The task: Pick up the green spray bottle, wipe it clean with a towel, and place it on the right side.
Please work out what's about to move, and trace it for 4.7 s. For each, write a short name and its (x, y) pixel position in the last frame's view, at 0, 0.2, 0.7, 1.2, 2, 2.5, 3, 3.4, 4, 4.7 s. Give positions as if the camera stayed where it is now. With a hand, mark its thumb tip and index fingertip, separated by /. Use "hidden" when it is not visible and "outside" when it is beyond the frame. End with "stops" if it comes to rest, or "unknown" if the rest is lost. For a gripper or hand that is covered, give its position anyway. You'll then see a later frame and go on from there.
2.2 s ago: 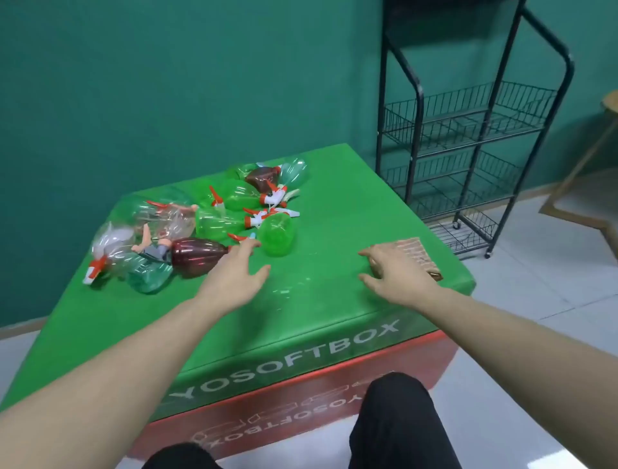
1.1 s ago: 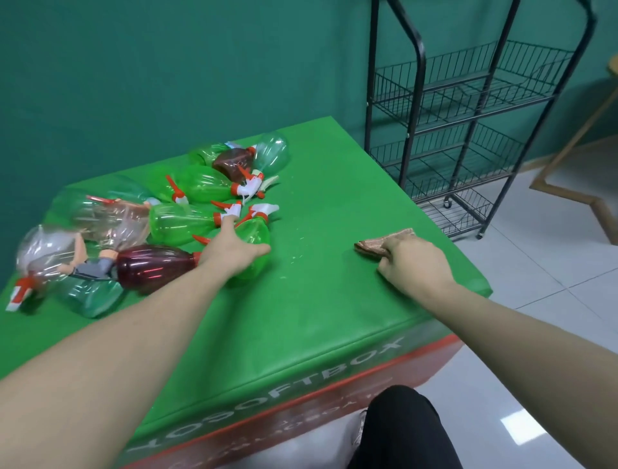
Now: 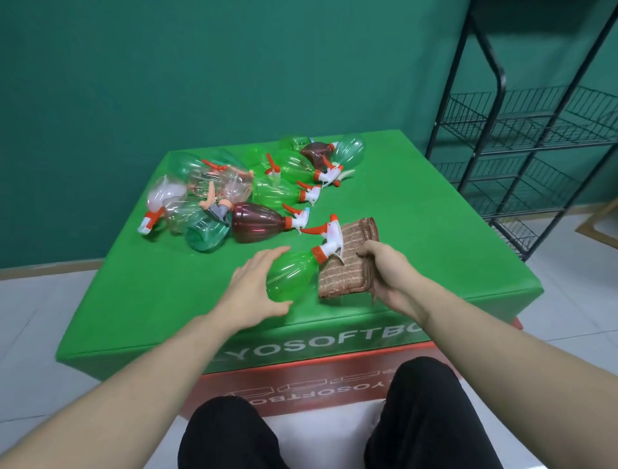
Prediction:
green spray bottle: (299, 268) (300, 268) (304, 263) (308, 274) (307, 269) (307, 255) (293, 267) (287, 268) (282, 261) (291, 267)
brown striped towel: (348, 259) (344, 261) (351, 258) (339, 243) (329, 239) (351, 253) (364, 245) (340, 235) (320, 242) (346, 232)
left hand: (294, 305)/(288, 244) (292, 304)/(293, 242) (308, 284)/(303, 241) (313, 291)/(308, 246) (311, 286)/(309, 241) (309, 279)/(305, 234) (301, 286)/(290, 246) (294, 290)/(282, 247) (287, 276)/(271, 237) (287, 295)/(283, 242)
right hand: (356, 255)/(348, 250) (356, 251)/(344, 249) (352, 248)/(348, 249) (346, 234)/(327, 237) (344, 228)/(321, 230) (373, 238)/(349, 237) (366, 236)/(360, 233) (332, 226)/(323, 237) (313, 238)/(311, 254) (342, 217)/(330, 232)

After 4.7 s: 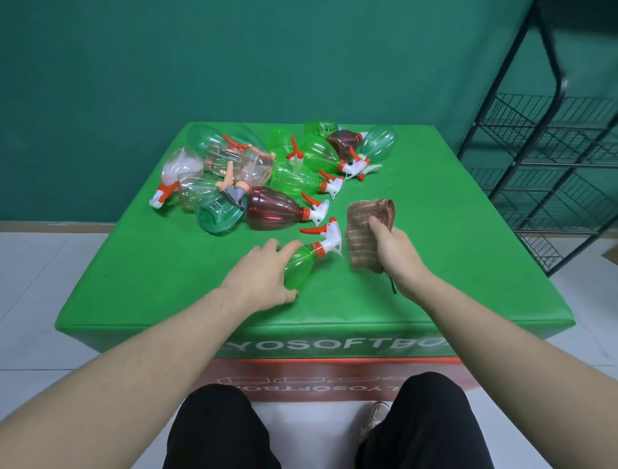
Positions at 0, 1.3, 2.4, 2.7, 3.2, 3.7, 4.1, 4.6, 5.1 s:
green spray bottle: (303, 261) (313, 280) (312, 277) (316, 279) (314, 276) (308, 266) (312, 262) (329, 264) (335, 263)
brown striped towel: (368, 233) (332, 243) (323, 247) (333, 254) (329, 238) (382, 238) (364, 260) (364, 258) (367, 262)
left hand: (298, 293)/(299, 236) (307, 299)/(314, 250) (309, 299)/(306, 253) (308, 303)/(307, 260) (309, 298)/(308, 253) (302, 299)/(299, 242) (332, 290)/(300, 241) (340, 304)/(313, 242) (343, 304)/(323, 237)
right hand: (368, 218)/(353, 233) (329, 253)/(317, 233) (324, 253)/(316, 240) (336, 259)/(326, 246) (328, 236)/(330, 250) (388, 221)/(372, 236) (374, 250)/(357, 254) (360, 241)/(343, 249) (360, 262)/(359, 290)

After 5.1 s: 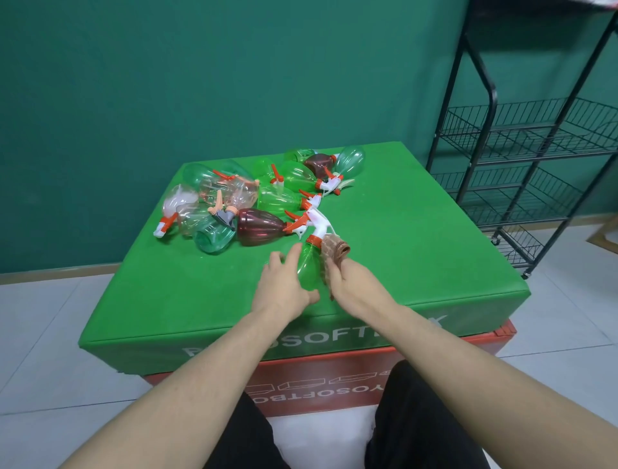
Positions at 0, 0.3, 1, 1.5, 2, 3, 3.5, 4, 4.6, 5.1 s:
green spray bottle: (310, 261) (319, 261) (309, 267) (301, 273) (302, 272) (298, 268) (300, 275) (298, 275) (301, 270) (297, 276)
brown striped towel: (334, 255) (344, 250) (317, 230) (301, 248) (307, 260) (307, 277) (302, 264) (300, 271) (306, 278) (298, 265)
left hand: (320, 294)/(298, 240) (333, 291)/(308, 238) (318, 254)/(303, 249) (281, 249)/(312, 255) (297, 252)/(308, 254) (298, 253)/(305, 263) (296, 258)/(311, 256) (289, 262)/(309, 263) (297, 253)/(309, 261) (293, 263)/(312, 263)
right hand: (327, 255)/(331, 280) (337, 246)/(330, 265) (316, 239)/(307, 223) (309, 259)/(298, 240) (293, 279)/(293, 249) (302, 296)/(303, 271) (299, 257)/(300, 237) (298, 268)/(295, 249) (301, 280)/(297, 255) (296, 257)/(297, 240)

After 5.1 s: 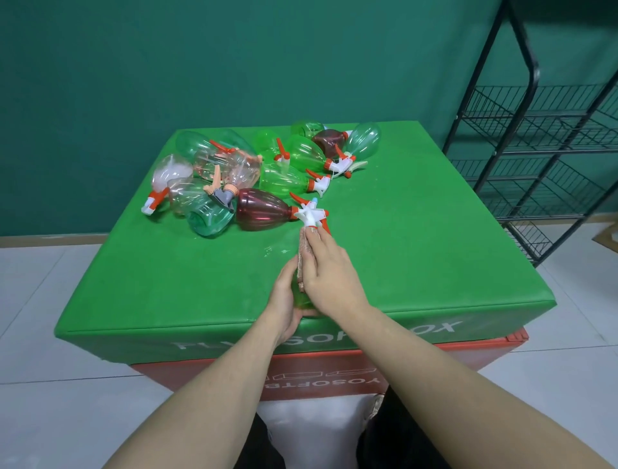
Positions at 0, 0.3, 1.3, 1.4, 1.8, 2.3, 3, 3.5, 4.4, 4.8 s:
green spray bottle: (303, 271) (304, 267) (298, 271) (300, 272) (307, 258) (304, 270) (304, 258) (304, 271) (304, 261) (305, 271)
brown striped towel: (305, 259) (310, 278) (303, 260) (306, 269) (315, 283) (305, 254) (313, 283) (306, 262) (317, 286) (307, 255)
left hand: (300, 256)/(321, 257) (296, 255)/(323, 261) (294, 257)/(313, 254) (296, 255)/(313, 255) (303, 248)/(307, 255) (302, 257)/(318, 258) (300, 247)/(310, 258) (299, 252)/(316, 252) (307, 251)/(307, 255) (302, 256)/(319, 261)
right hand: (305, 251)/(306, 230) (309, 282)/(306, 250) (304, 254)/(303, 231) (308, 265)/(305, 239) (308, 296)/(304, 264) (308, 247)/(306, 224) (311, 292)/(307, 258) (309, 255)/(307, 233) (315, 297)/(310, 261) (310, 248)/(307, 227)

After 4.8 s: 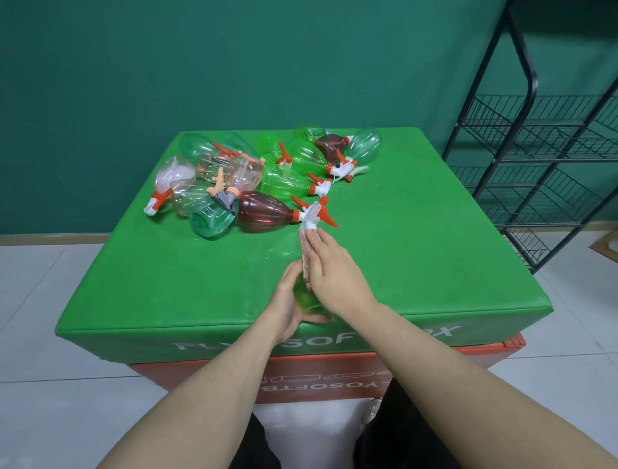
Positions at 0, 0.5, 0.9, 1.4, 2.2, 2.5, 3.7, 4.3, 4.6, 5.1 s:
green spray bottle: (306, 274) (303, 267) (301, 270) (299, 272) (304, 275) (300, 271) (296, 272) (301, 262) (296, 270) (292, 266)
brown striped towel: (308, 258) (314, 280) (311, 276) (308, 260) (312, 270) (305, 260) (301, 259) (312, 284) (302, 263) (304, 274)
left hand: (303, 259)/(320, 264) (293, 256)/(315, 265) (295, 253)/(318, 261) (292, 260)/(319, 269) (304, 256)/(331, 264) (295, 258)/(319, 259) (295, 260)/(317, 261) (294, 254)/(319, 267) (295, 256)/(320, 262) (289, 251)/(320, 263)
right hand: (311, 251)/(309, 230) (311, 290)/(306, 255) (310, 282)/(304, 251) (311, 251)/(308, 232) (313, 268)/(310, 240) (307, 256)/(307, 233) (304, 256)/(302, 233) (308, 300)/(298, 265) (305, 259)/(301, 232) (307, 276)/(303, 244)

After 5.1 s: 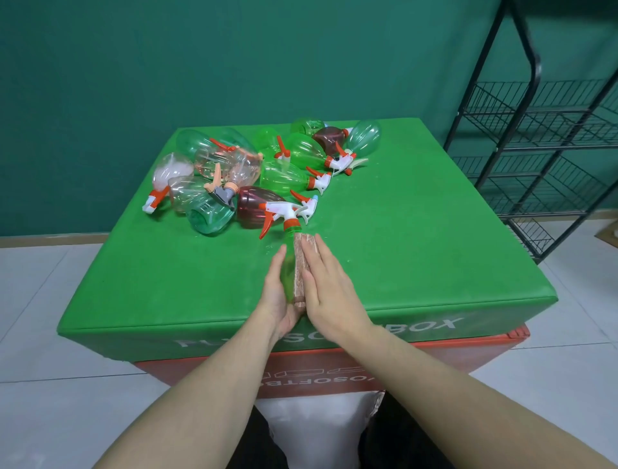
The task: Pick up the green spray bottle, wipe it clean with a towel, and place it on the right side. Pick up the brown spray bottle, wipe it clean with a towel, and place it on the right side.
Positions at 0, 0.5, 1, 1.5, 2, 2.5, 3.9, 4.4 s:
green spray bottle: (291, 261) (325, 244) (347, 232) (359, 230) (408, 189) (458, 157) stops
brown striped towel: (303, 269) (339, 243) (378, 255) (371, 285) (459, 240) (478, 211) (356, 221) (344, 221)
brown spray bottle: (261, 208) (261, 208) (261, 208) (261, 208) (261, 208) (261, 208) (273, 206) (273, 216)
left hand: (288, 246)/(320, 257) (331, 240)/(352, 240) (370, 222)/(357, 223) (382, 250)/(352, 217) (435, 198)/(391, 171) (479, 165)/(442, 149) (301, 220)/(306, 187) (271, 233)/(275, 197)
right hand: (306, 270)/(302, 239) (348, 237)/(337, 208) (378, 232)/(355, 223) (394, 241)/(369, 248) (464, 221)/(465, 223) (480, 184)/(477, 196) (358, 198)/(351, 206) (344, 205)/(343, 210)

